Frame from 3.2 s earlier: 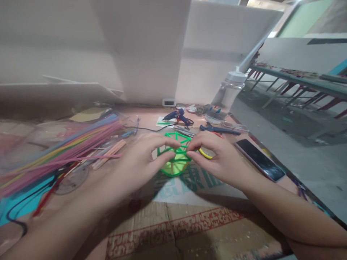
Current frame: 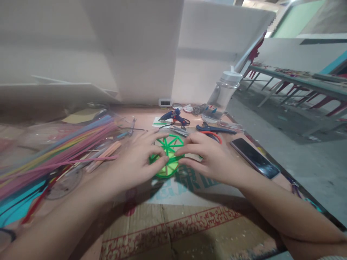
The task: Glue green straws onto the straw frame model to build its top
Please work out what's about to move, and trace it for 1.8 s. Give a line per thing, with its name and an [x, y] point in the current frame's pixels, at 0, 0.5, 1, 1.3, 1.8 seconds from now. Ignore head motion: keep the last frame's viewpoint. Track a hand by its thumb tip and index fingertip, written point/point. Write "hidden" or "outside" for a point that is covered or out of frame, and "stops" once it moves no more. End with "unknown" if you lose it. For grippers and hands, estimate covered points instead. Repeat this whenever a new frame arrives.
left hand: [168, 157]/[166, 165] [167, 157]/[168, 165] [166, 158]/[167, 166] [164, 157]/[168, 159] [167, 160]/[172, 164]
right hand: [179, 159]/[176, 156] [180, 155]/[177, 158] [184, 155]/[178, 159] [183, 155]/[179, 159] [190, 146]/[187, 148]

